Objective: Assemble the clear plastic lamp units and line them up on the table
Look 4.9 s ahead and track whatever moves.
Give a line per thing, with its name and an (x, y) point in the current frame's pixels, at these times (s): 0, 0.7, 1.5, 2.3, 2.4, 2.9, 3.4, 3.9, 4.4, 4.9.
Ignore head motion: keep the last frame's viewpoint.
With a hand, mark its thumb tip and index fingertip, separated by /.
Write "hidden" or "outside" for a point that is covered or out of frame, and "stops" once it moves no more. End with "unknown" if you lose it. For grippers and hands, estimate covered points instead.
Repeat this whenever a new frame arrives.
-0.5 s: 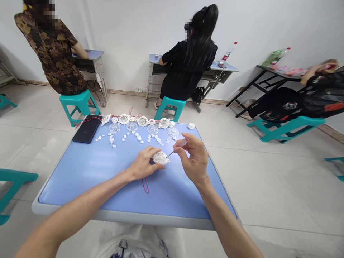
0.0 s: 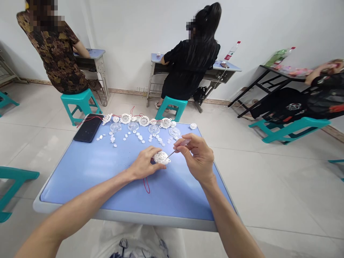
right hand: (179, 147)/(181, 137) (176, 146)/(178, 140) (178, 145)/(179, 140) (180, 145)/(177, 143) (180, 145)/(177, 143) (176, 149)/(173, 143) (174, 148)/(172, 143) (177, 146)/(177, 142) (180, 147)/(177, 146) (175, 150)/(175, 147)

